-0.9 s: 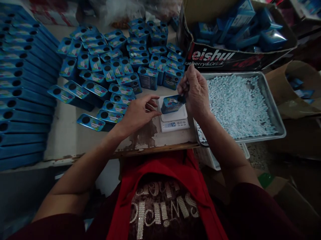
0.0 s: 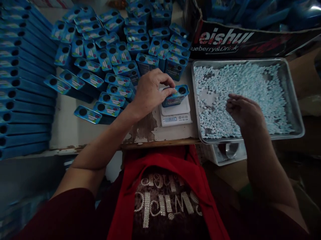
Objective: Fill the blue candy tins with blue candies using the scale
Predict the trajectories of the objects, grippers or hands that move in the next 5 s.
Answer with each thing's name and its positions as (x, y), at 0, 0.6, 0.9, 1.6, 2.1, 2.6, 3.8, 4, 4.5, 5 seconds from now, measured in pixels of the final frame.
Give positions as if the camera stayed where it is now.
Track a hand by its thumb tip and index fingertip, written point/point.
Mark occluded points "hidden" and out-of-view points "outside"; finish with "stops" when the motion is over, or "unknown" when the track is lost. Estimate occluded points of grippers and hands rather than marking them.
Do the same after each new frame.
handful of pale blue candies: hidden hidden hidden hidden (221, 109) (223, 82) (243, 96) (247, 101) (235, 99) (230, 104)
left hand: (174, 90)/(174, 89) (180, 82)/(171, 81) (158, 88)/(149, 84) (165, 84)/(154, 79) (164, 104)/(156, 84) (160, 105)/(156, 92) (158, 97)/(156, 89) (170, 91)/(164, 85) (172, 93)/(168, 90) (168, 89)/(168, 89)
right hand: (227, 100)/(229, 98) (192, 91)/(187, 98) (181, 90)/(180, 97) (200, 126)/(199, 113) (221, 102)/(222, 106) (239, 61)/(214, 71) (253, 84)/(245, 88) (250, 93)/(241, 99) (231, 96)/(232, 97) (228, 97)/(228, 102)

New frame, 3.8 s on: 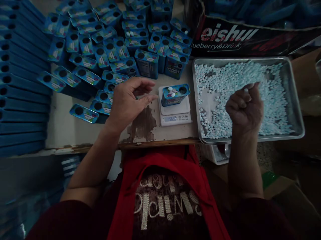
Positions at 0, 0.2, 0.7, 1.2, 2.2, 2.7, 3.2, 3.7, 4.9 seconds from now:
blue candy tin: (175, 95) (175, 95) (175, 95) (175, 95) (175, 95) (175, 95) (175, 95) (175, 95) (198, 93)
handful of pale blue candies: (244, 95) (248, 101) (236, 99) (231, 104) (229, 103) hidden hidden hidden hidden
left hand: (157, 96)/(155, 88) (169, 89)/(163, 84) (171, 91)/(167, 89) (167, 88)/(168, 88) (177, 91)/(168, 86) (171, 92)/(171, 90) (164, 89)/(166, 88) (166, 85)/(163, 84) (194, 93)/(201, 86)
right hand: (255, 83)/(247, 88) (252, 92)/(242, 99) (232, 95)/(233, 96) (229, 97)/(229, 102) (226, 100)/(229, 101) (225, 95)/(219, 101) (195, 93)/(192, 97) (191, 102)/(191, 102) (213, 87)/(205, 92)

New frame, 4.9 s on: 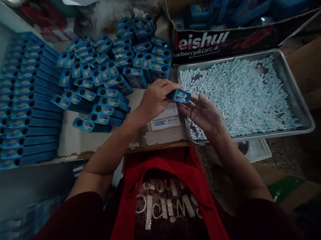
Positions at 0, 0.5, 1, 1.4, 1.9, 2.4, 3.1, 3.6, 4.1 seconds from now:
blue candy tin: (178, 96) (160, 100) (159, 102) (159, 102) (159, 102) (162, 100) (164, 100) (175, 102) (163, 96)
left hand: (176, 97)/(181, 89) (163, 106)/(155, 94) (149, 104)/(142, 94) (139, 103)/(133, 92) (152, 101)/(141, 88) (163, 110)/(157, 84) (161, 107)/(160, 86) (166, 101)/(179, 95) (164, 102)/(160, 89)
right hand: (196, 88)/(188, 94) (196, 99)/(196, 94) (203, 95)/(201, 97) (202, 99)/(199, 97) (190, 93)/(196, 96) (181, 81)/(182, 88) (199, 90)/(199, 95) (189, 88)/(182, 95) (185, 92)/(187, 87)

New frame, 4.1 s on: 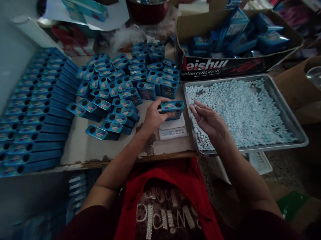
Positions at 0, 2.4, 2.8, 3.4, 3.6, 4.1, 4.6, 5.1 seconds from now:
blue candy tin: hidden (68, 21) (141, 91) (169, 114) (169, 114) (169, 114) (176, 111) (199, 113)
left hand: (172, 114)/(169, 103) (92, 37)/(59, 2) (156, 105)/(132, 71) (168, 124)/(149, 100) (146, 125)/(142, 110) (155, 121)/(146, 101) (179, 119)/(175, 107) (198, 121)/(198, 110)

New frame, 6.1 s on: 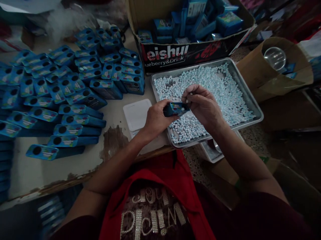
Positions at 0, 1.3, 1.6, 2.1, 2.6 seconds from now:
blue candy tin: (177, 109) (131, 113) stops
left hand: (177, 117)/(174, 106) (139, 116)/(128, 108) (126, 120)/(112, 104) (114, 121)/(106, 109) (122, 120)/(110, 107)
right hand: (186, 98)/(187, 92) (176, 122)/(172, 110) (176, 119)/(176, 118) (178, 114)/(183, 111) (146, 104)/(152, 99)

